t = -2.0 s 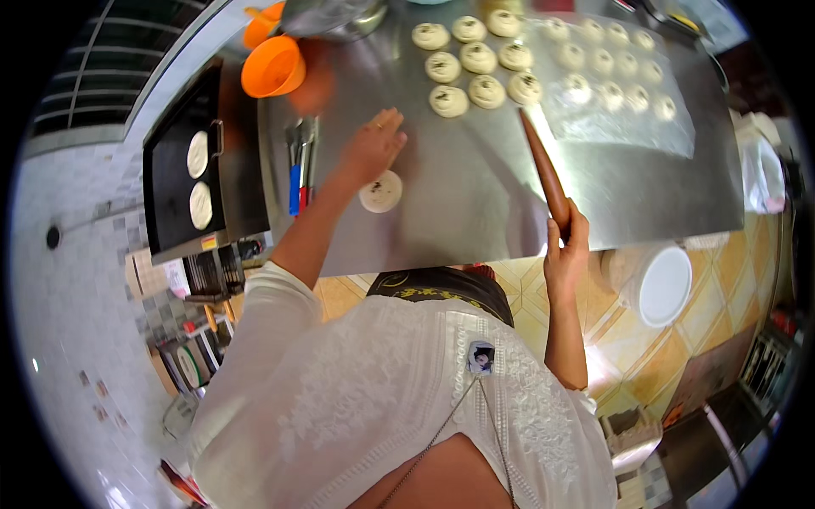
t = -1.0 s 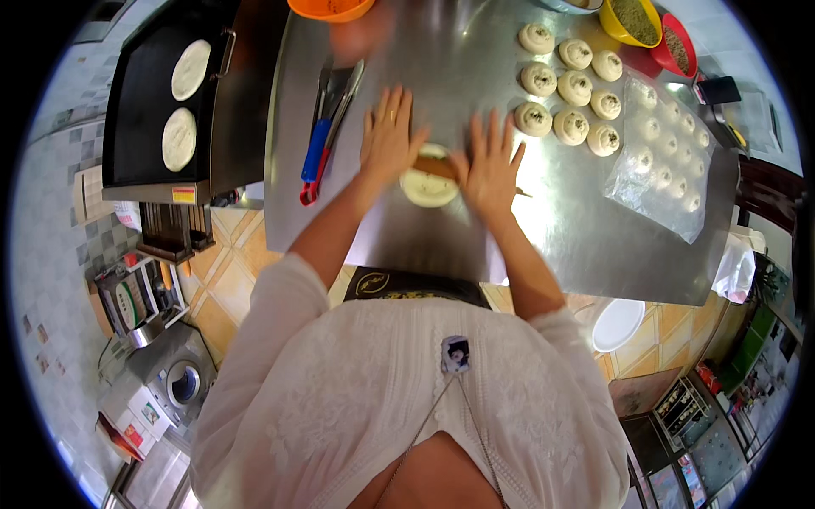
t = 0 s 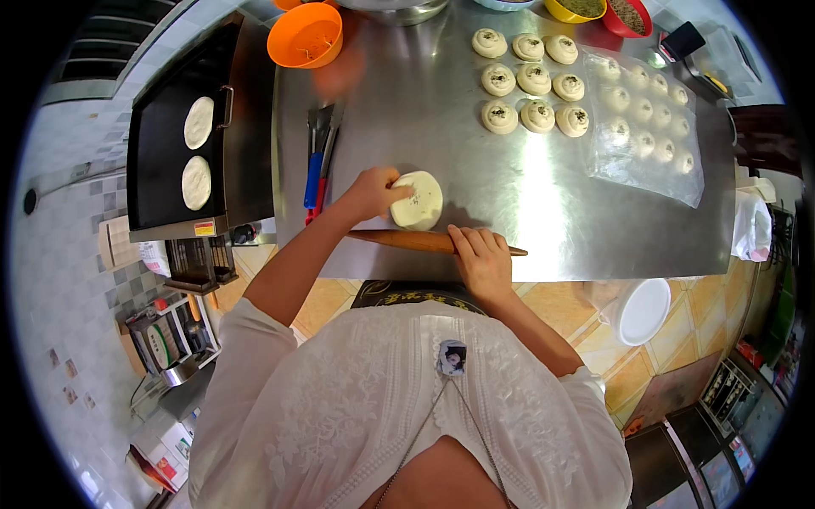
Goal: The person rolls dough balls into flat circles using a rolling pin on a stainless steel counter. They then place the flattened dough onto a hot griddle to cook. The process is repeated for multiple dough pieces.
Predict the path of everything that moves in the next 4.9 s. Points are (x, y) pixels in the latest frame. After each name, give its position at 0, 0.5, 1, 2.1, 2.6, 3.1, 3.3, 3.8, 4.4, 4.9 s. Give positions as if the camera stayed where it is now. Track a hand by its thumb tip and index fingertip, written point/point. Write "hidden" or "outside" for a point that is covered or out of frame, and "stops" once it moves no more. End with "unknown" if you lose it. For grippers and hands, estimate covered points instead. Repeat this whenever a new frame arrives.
wooden rolling pin: (433, 242) (422, 206) (424, 218) (422, 205) (425, 208) (429, 260) (432, 253) (420, 241) (435, 224) (438, 204)
round piece of seasoned dough: (415, 201) (415, 203) (415, 200) (414, 205) (415, 204) (419, 211) stops
left hand: (410, 190)/(402, 196) (399, 182)/(382, 149) (390, 207)/(377, 172) (397, 182)/(376, 151) (402, 188)/(386, 153) (415, 194)/(403, 198) (380, 211)/(372, 201) (395, 220)/(387, 183) (423, 192)/(426, 151) (428, 161)/(428, 121)
right hand: (459, 254)/(453, 226) (427, 208)/(447, 172) (432, 232)/(443, 204) (431, 202)/(443, 164) (431, 218)/(448, 181) (458, 266)/(452, 249) (457, 268)/(453, 243) (425, 259)/(439, 224) (462, 231)/(490, 207) (476, 193)/(508, 176)

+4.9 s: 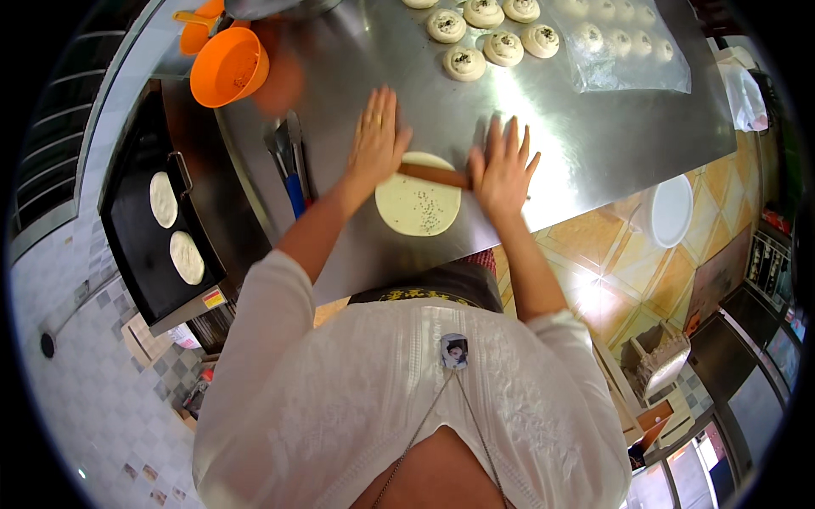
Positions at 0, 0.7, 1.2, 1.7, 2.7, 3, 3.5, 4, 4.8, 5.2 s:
wooden rolling pin: (437, 176) (429, 207) (468, 127) (466, 117) hidden hidden hidden hidden hidden hidden
round piece of seasoned dough: (418, 195) (418, 192) (421, 191) (415, 196) (207, 153) (135, 144) (167, 135) stops
left hand: (408, 135)/(392, 94) (391, 200)/(375, 161) (418, 197)/(391, 159) (395, 190)/(387, 180) (176, 191)/(164, 182) (191, 199)/(172, 184) (160, 159)/(156, 149) (156, 160)/(148, 154) (165, 160)/(157, 149) (167, 164)/(159, 154)
right hand: (472, 150)/(497, 120) (447, 214)/(452, 183) (505, 140)/(500, 118) (444, 165)/(423, 141) (187, 155)/(196, 144) (141, 170)/(128, 151) (178, 133)/(169, 130) (169, 120)/(165, 113) (179, 118)/(177, 116) (184, 134)/(179, 130)

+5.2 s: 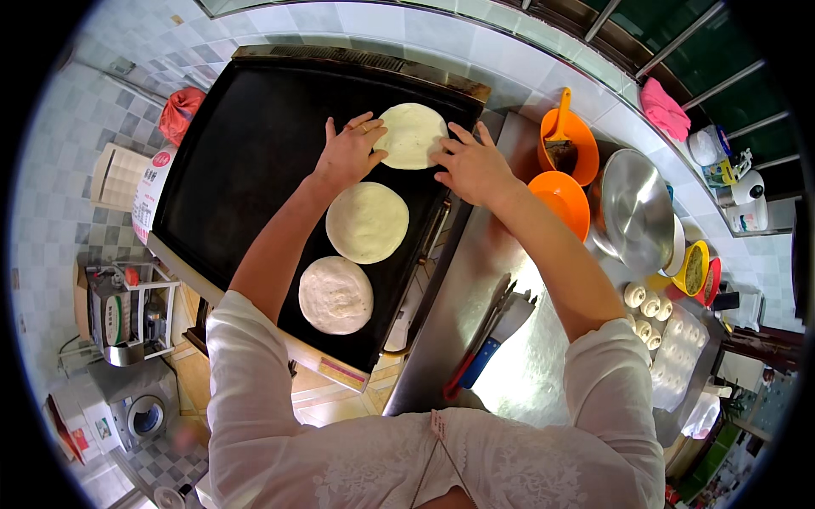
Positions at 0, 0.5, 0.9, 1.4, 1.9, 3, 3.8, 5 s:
wooden rolling pin: hidden hidden hidden hidden hidden (596, 386) (588, 373) (586, 372)
left hand: (379, 155)/(381, 131) (375, 152)/(378, 130) (362, 135)/(368, 122) (369, 135)/(376, 119) (361, 134)/(371, 119) (348, 136)/(357, 128) (353, 129)/(361, 110) (377, 104)/(371, 108)
right hand: (443, 175)/(437, 159) (428, 181)/(427, 162) (457, 142)/(452, 128) (458, 133)/(444, 118) (460, 143)/(444, 131) (571, 373)/(571, 362) (577, 387)/(578, 377) (585, 379)/(591, 363)

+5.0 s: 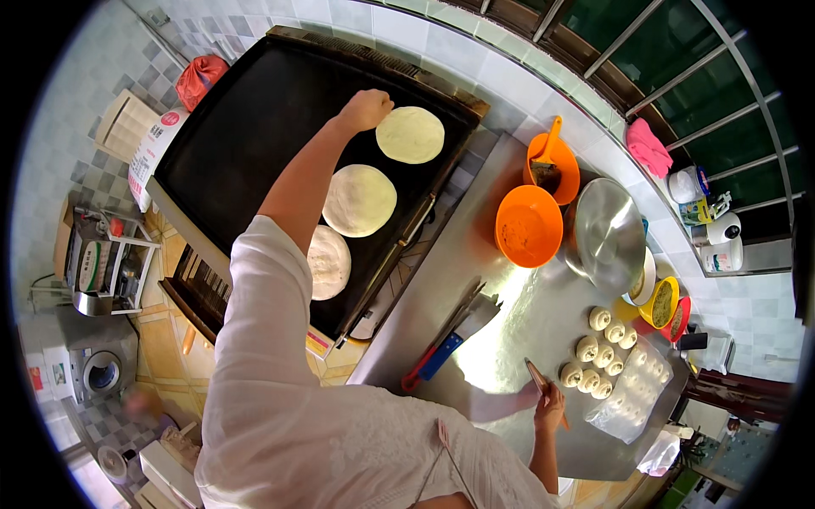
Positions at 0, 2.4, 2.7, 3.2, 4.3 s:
wooden rolling pin: (546, 392) (518, 406) (501, 390) (492, 397) (476, 422)
round piece of seasoned dough: (600, 318) (600, 318) (483, 391) (488, 395) (477, 392)
left hand: (392, 104)/(385, 106) (496, 385)/(502, 355) (503, 365)/(510, 335) (492, 372)/(499, 342) (467, 386)/(463, 367)
right hand: (544, 397)/(552, 382) (520, 421)/(532, 407) (516, 388)/(544, 374) (499, 396)/(528, 381) (487, 439)/(500, 425)

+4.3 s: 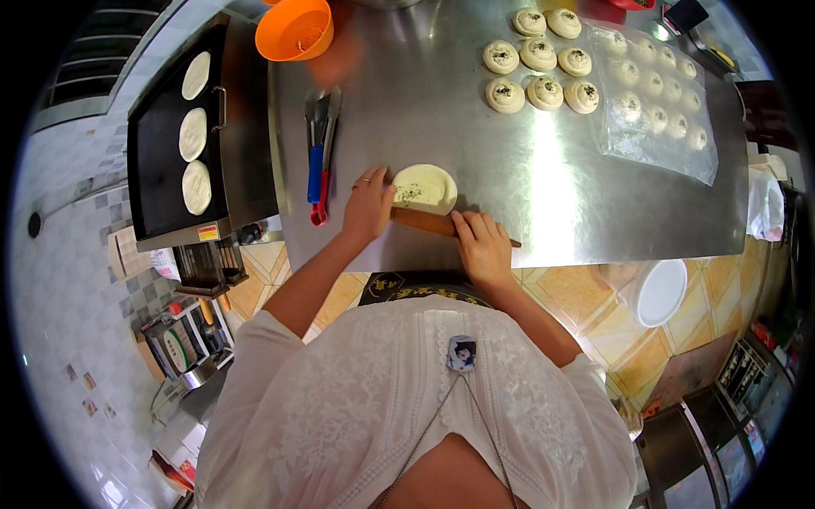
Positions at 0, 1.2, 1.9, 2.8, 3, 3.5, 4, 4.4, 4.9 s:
wooden rolling pin: (436, 224) (437, 188) (419, 254) (430, 190) (430, 181) (433, 204) (420, 248) (408, 260) (426, 202)
round piece of seasoned dough: (423, 191) (432, 186) (427, 196) (422, 192) (424, 188) (426, 189) (425, 189) (414, 209) (415, 207)
left hand: (397, 190)/(386, 174) (417, 159)/(399, 120) (420, 176)/(408, 177) (409, 157)/(385, 122) (411, 147)/(386, 110) (410, 187)/(389, 150) (418, 172)/(410, 157) (390, 192)/(384, 188) (403, 172)/(390, 135)
right hand: (457, 237)/(457, 210) (456, 190)/(478, 157) (462, 260)/(455, 239) (450, 194)/(466, 159) (450, 181)/(469, 145) (454, 214)/(463, 179) (465, 248)/(459, 234) (460, 268)/(455, 246) (453, 203)/(479, 173)

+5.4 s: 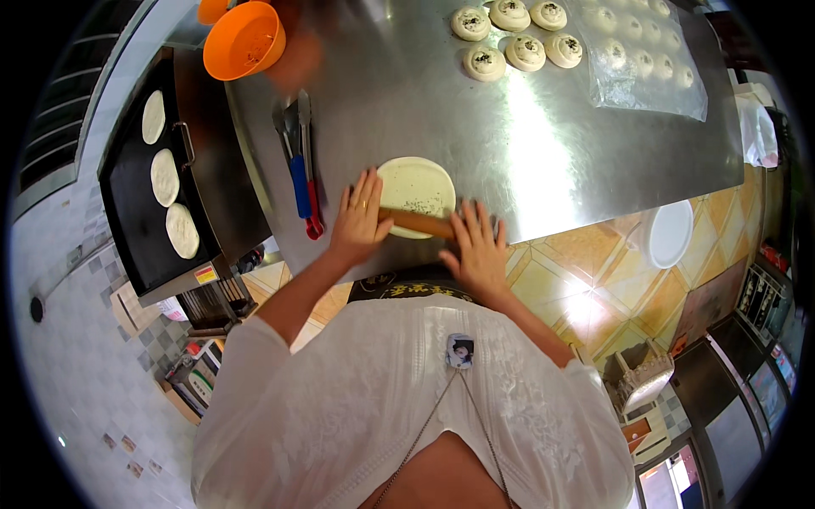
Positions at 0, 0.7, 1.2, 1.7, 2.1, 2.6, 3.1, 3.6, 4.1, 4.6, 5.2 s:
wooden rolling pin: (419, 223) (431, 176) (440, 171) (448, 105) (448, 105) (448, 105) hidden hidden hidden hidden (469, 94)
round piece of seasoned dough: (415, 196) (412, 197) (410, 196) (417, 205) (351, 231) (161, 268) (138, 264) stops
left hand: (392, 209)/(379, 166) (399, 147)/(386, 105) (359, 184)/(344, 161) (396, 208)/(392, 193) (321, 230)/(316, 211) (161, 292)/(155, 284) (136, 306)/(134, 303) (153, 268)/(144, 263) (145, 278)/(141, 272) (131, 282)/(128, 280) (372, 230)/(381, 209)
right hand: (446, 237)/(462, 199) (467, 171)/(493, 139) (492, 194)/(483, 170) (448, 181)/(431, 158) (358, 176)/(339, 186) (142, 235)/(152, 244) (151, 267)/(145, 268) (150, 252)/(143, 251) (142, 243)/(132, 239) (131, 217)/(126, 205) (473, 116)/(462, 84)

